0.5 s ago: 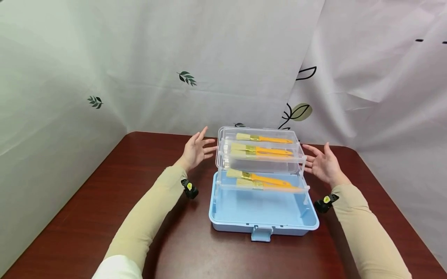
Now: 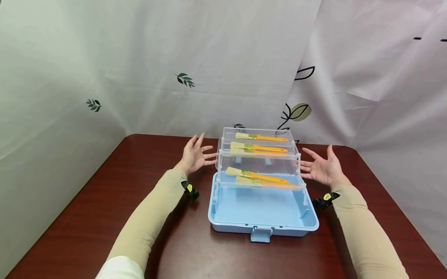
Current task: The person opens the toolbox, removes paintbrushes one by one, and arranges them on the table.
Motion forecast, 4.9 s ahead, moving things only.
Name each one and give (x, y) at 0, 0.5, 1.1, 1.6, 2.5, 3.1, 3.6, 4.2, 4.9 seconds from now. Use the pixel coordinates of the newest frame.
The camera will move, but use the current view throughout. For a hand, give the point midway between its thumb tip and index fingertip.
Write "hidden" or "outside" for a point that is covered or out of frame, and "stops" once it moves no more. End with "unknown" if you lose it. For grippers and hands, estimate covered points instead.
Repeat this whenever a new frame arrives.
left hand: (197, 133) (195, 135) (197, 135) (199, 132) (210, 158) (217, 165) (223, 161) stops
right hand: (315, 145) (315, 147) (312, 149) (318, 147) (312, 165) (310, 175) (311, 175) (304, 136) (264, 130)

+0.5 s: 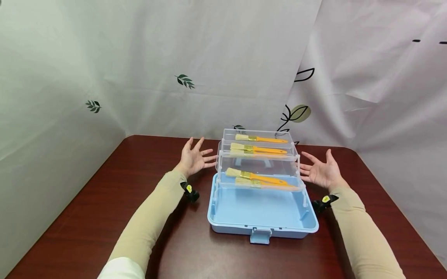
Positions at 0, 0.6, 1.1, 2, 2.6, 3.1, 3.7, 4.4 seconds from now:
left hand: (195, 136) (196, 137) (199, 133) (210, 160) (217, 166) (223, 162) stops
right hand: (314, 149) (312, 151) (318, 148) (312, 167) (310, 176) (311, 177) (304, 137) (264, 131)

